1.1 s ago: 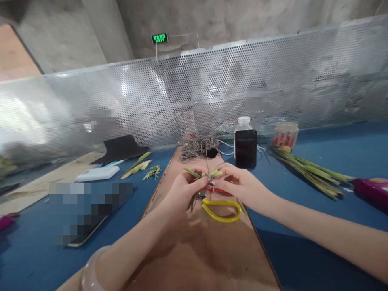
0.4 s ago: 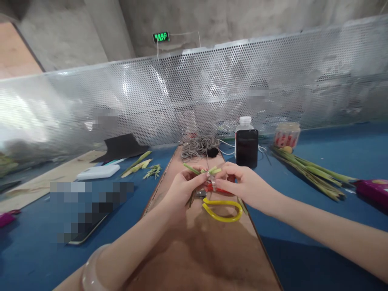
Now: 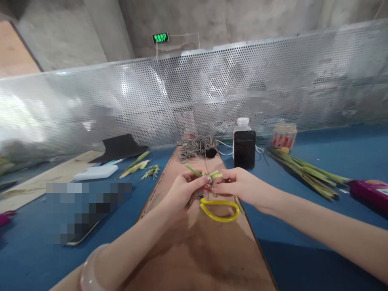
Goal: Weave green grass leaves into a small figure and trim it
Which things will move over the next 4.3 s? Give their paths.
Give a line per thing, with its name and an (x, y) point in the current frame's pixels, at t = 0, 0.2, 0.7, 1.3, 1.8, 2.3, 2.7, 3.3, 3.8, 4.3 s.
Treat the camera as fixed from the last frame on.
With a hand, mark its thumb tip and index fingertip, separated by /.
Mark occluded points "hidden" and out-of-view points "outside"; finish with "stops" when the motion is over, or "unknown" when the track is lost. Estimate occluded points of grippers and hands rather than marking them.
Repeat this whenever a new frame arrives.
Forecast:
woven green grass figure: (206, 177) (207, 178) (204, 179) (206, 184) (206, 185) (206, 184) (206, 187) (207, 189) (210, 190) (210, 187)
left hand: (210, 178)/(209, 177) (210, 178)/(210, 178) (208, 176)/(206, 177) (210, 185)/(209, 183) (210, 184)/(209, 183) (210, 182)/(208, 183) (211, 186)/(211, 184) (214, 188)/(214, 187) (215, 191)/(214, 187) (215, 188)/(213, 182)
right hand: (213, 190)/(212, 191) (214, 190)/(212, 192) (212, 186)/(210, 188) (214, 180)/(213, 181) (216, 187)/(215, 187) (221, 189)/(209, 178) (219, 187)/(210, 189) (219, 192)/(215, 191) (221, 196)/(216, 195) (222, 184)/(218, 188)

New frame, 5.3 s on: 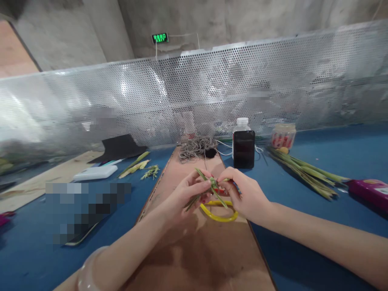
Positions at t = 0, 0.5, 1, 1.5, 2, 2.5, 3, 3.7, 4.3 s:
woven green grass figure: (212, 185) (209, 187) (211, 188) (212, 194) (223, 199) (217, 190) (215, 190) (221, 193) (220, 195)
left hand: (212, 183)/(209, 179) (219, 194)/(212, 185) (216, 190)/(214, 184) (212, 182)/(222, 186) (218, 198)/(223, 198) (213, 185)/(218, 186) (212, 182)/(213, 180) (217, 185)/(215, 186) (222, 194)/(217, 189)

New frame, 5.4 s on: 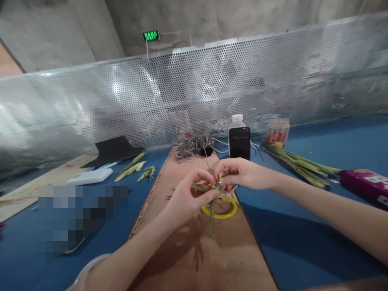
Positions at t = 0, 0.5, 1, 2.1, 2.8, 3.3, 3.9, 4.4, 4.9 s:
woven green grass figure: (216, 190) (217, 190) (217, 190) (215, 199) (212, 195) (207, 188) (206, 187) (207, 187) (210, 193)
left hand: (218, 191)/(214, 184) (218, 193)/(223, 179) (220, 195)/(222, 178) (218, 192)/(218, 191) (215, 187)/(216, 186) (209, 179)/(209, 181) (207, 178)/(207, 181) (207, 179)/(207, 181) (212, 186)/(212, 187)
right hand: (221, 182)/(217, 180) (219, 179)/(208, 160) (220, 181)/(206, 158) (221, 184)/(204, 163) (219, 183)/(205, 167) (212, 187)/(218, 190) (213, 183)/(223, 192) (217, 181)/(228, 191) (220, 184)/(221, 194)

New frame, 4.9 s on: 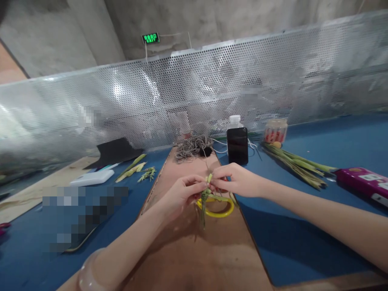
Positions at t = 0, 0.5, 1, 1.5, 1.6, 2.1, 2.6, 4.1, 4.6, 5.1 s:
woven green grass figure: (206, 192) (209, 194) (210, 195) (205, 188) (204, 188) (203, 189) (206, 186) (212, 188) stops
left hand: (208, 185)/(208, 186) (212, 189)/(211, 190) (214, 189)/(214, 191) (208, 183)/(208, 183) (209, 183)/(209, 183) (210, 183)/(210, 184) (208, 182)/(208, 179) (209, 188)/(213, 191) (208, 194)/(211, 197) (214, 190)/(210, 194)
right hand: (215, 183)/(216, 193) (213, 183)/(217, 190) (214, 184)/(216, 193) (213, 170)/(208, 169) (210, 174)/(204, 172) (209, 177)/(204, 180) (212, 173)/(207, 179) (213, 181)/(208, 185) (214, 183)/(209, 185) (212, 179)/(210, 182)

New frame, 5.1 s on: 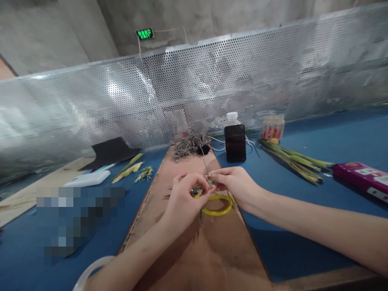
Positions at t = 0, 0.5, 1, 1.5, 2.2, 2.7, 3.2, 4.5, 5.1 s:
left hand: (211, 189)/(208, 193) (208, 191)/(209, 195) (208, 187)/(212, 183) (209, 186)/(204, 174) (204, 181)/(204, 170) (206, 185)/(204, 171) (205, 183)/(202, 169) (209, 184)/(210, 185) (204, 183)/(205, 187)

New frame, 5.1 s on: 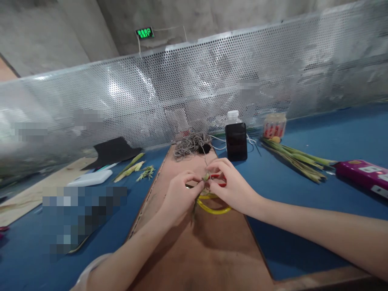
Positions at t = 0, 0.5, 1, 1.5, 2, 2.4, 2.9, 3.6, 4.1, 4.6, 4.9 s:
left hand: (205, 181)/(206, 185) (206, 184)/(207, 187) (200, 176)/(203, 178) (204, 180)/(205, 181) (204, 182)/(206, 183) (205, 182)/(207, 180) (206, 181)/(208, 178) (204, 180)/(205, 178) (202, 178)/(202, 177) (203, 179)/(204, 177) (204, 179)/(207, 176)
right hand: (212, 180)/(206, 172) (211, 177)/(211, 180) (209, 176)/(211, 182) (206, 176)/(206, 179) (206, 176)/(207, 179) (207, 174)/(207, 178) (209, 173)/(204, 172) (209, 179)/(206, 184) (211, 180)/(211, 185) (213, 178)/(214, 184) (215, 179)/(216, 185)

